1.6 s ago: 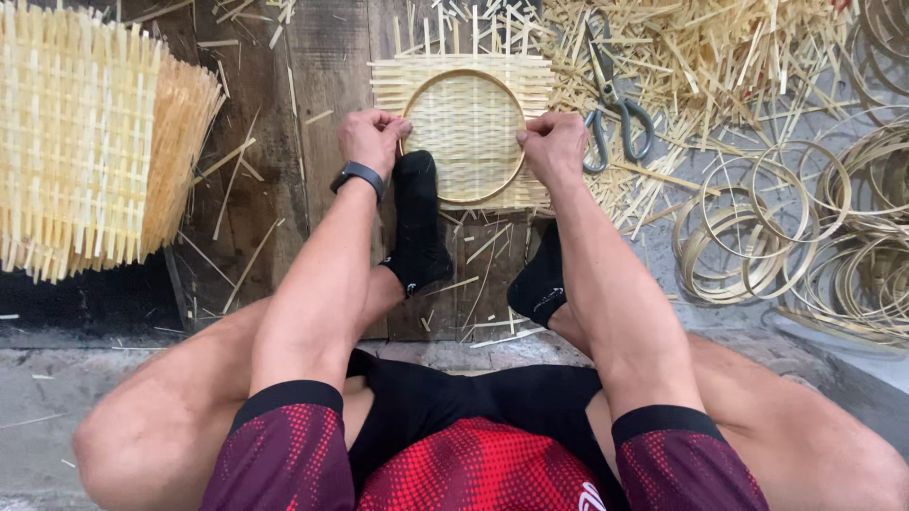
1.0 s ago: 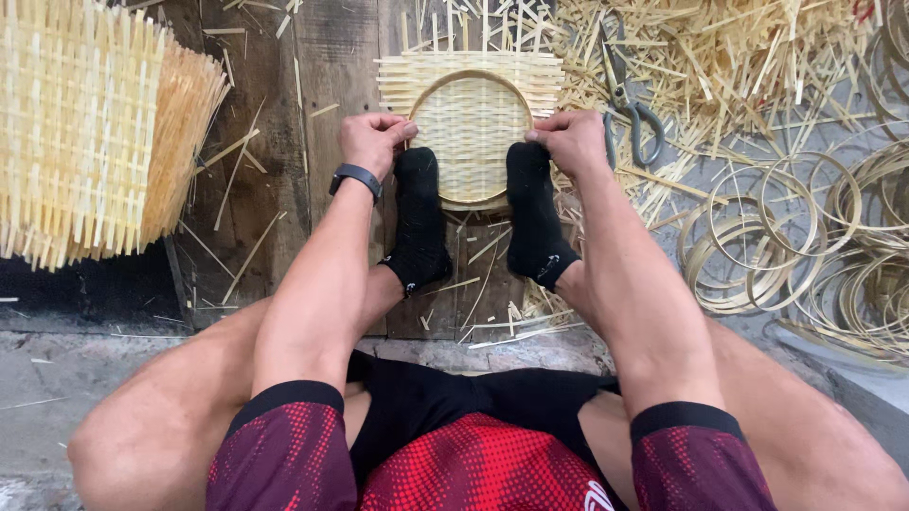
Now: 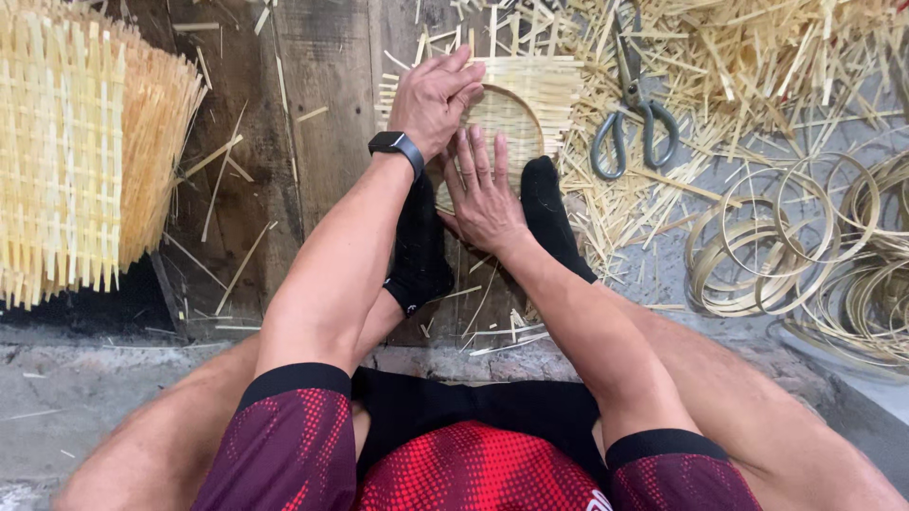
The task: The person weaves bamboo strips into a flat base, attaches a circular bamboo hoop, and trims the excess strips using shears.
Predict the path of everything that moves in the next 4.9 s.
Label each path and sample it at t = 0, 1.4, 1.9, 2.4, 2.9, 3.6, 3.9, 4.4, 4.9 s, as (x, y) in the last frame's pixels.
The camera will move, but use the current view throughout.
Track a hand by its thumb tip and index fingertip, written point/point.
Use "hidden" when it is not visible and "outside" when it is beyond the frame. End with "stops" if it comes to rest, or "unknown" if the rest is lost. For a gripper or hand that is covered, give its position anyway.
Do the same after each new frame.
woven bamboo mat: (486, 128) (514, 115) (474, 172) (477, 153) (478, 158) (489, 163) stops
circular bamboo hoop: (483, 146) (503, 144) (467, 172) (477, 150) (478, 160) (489, 163) stops
round dark wooden mold: hidden (498, 158) (466, 170) (478, 150) (479, 158) (491, 163) stops
large metal shears: (633, 102) (633, 102) (625, 131) (630, 158) (567, 151) (568, 139) (564, 133) stops
left hand: (480, 89)/(482, 68) (507, 156)/(484, 112) (458, 200)/(449, 181) (509, 172)/(503, 125) (516, 182)/(466, 121) (502, 205)/(517, 132) (494, 209)/(534, 141) (529, 188)/(490, 114) (514, 202)/(514, 120)
right hand: (438, 216)/(446, 148) (757, 100)/(755, 120) (612, 193)/(645, 167) (607, 200)/(627, 190) (567, 177)/(601, 150) (587, 156)/(613, 138) (585, 155)/(612, 131) (579, 157)/(615, 134) (591, 155)/(614, 133)

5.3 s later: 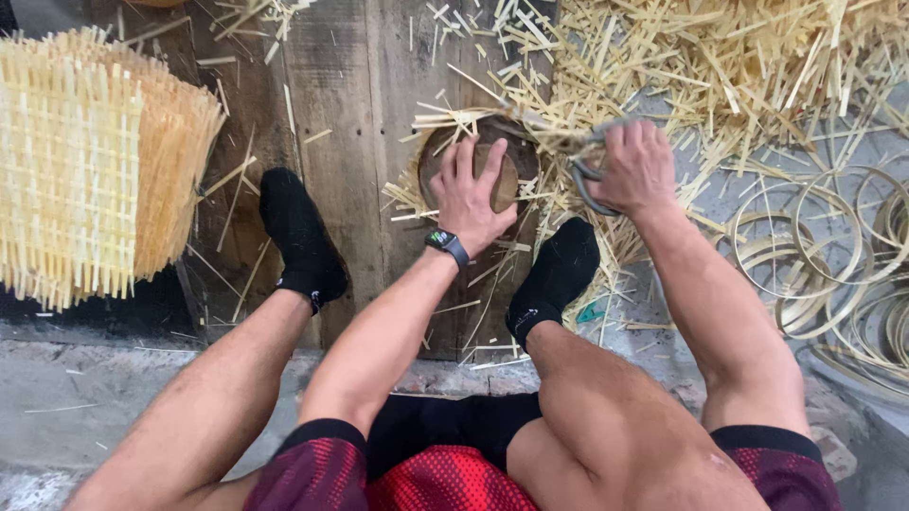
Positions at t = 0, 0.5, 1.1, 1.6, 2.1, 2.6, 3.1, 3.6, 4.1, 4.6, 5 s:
large metal shears: (571, 143) (574, 140) (571, 148) (578, 145) (571, 142) (569, 141) (558, 141) (613, 138) (680, 164) (669, 135) (671, 128)
left hand: (512, 215)/(508, 140) (494, 223)/(518, 161) (507, 203)/(490, 129) (479, 223)/(513, 153) (510, 208)/(499, 130) (484, 224)/(519, 156) (501, 216)/(519, 154) (500, 222)/(525, 164) (507, 198)/(478, 130) (468, 112)/(456, 99) (508, 132)/(500, 128)
right hand: (588, 164)/(618, 142) (582, 163)/(612, 133) (581, 167)/(605, 148) (590, 168)/(628, 144) (587, 164)/(619, 139) (584, 167)/(620, 138) (576, 162)/(610, 133) (608, 165)/(641, 158) (652, 181)/(667, 180) (650, 164)/(680, 146) (536, 183)/(539, 187)

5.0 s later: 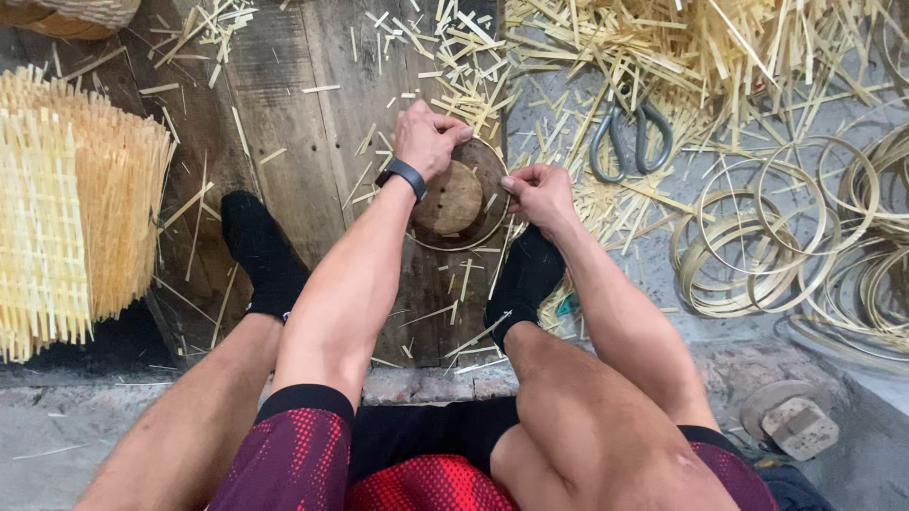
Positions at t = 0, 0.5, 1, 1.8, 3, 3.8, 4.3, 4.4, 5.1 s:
woven bamboo mat: hidden hidden hidden hidden (438, 182) (393, 164) (419, 164) (425, 163) outside
circular bamboo hoop: (452, 190) (451, 184) (452, 184) (449, 185) (442, 185) (393, 164) (419, 164) (425, 163) outside
round dark wooden mold: (452, 193) (451, 185) (453, 184) (453, 182) (451, 189) (477, 183) (447, 187) stops
left hand: (471, 131)/(463, 128) (421, 117)/(421, 117) (402, 178)/(395, 169) (412, 215)/(415, 209) (385, 180)/(405, 156) (324, 100)/(343, 106) (472, 208)/(453, 166) (475, 226)/(471, 190) outside
right hand: (505, 179)/(509, 183) (506, 182)/(513, 183) (505, 193)/(510, 190) (492, 201)/(518, 181) (448, 213)/(490, 166) (502, 182)/(488, 190) (523, 206)/(517, 206) (523, 208)/(518, 208) (519, 223)/(517, 220)

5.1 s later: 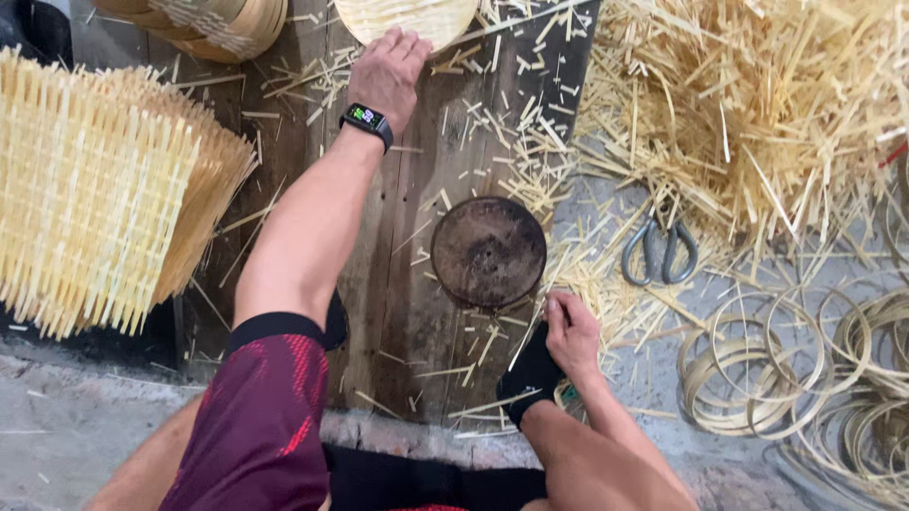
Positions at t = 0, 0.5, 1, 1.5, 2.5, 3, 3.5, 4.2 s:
woven bamboo mat: (406, 9) (410, 3) (403, 4) (400, 6) (396, 6) (364, 3) (371, 7) (385, 3)
circular bamboo hoop: (406, 9) (410, 3) (403, 4) (400, 6) (396, 6) (364, 3) (371, 7) (385, 3)
left hand: (402, 65)/(424, 43) (405, 60)/(426, 36) (404, 62)/(421, 36) (407, 55)/(416, 36) (402, 60)/(413, 42) (377, 56)/(388, 39) (382, 50)/(394, 39) (347, 52)/(339, 6)

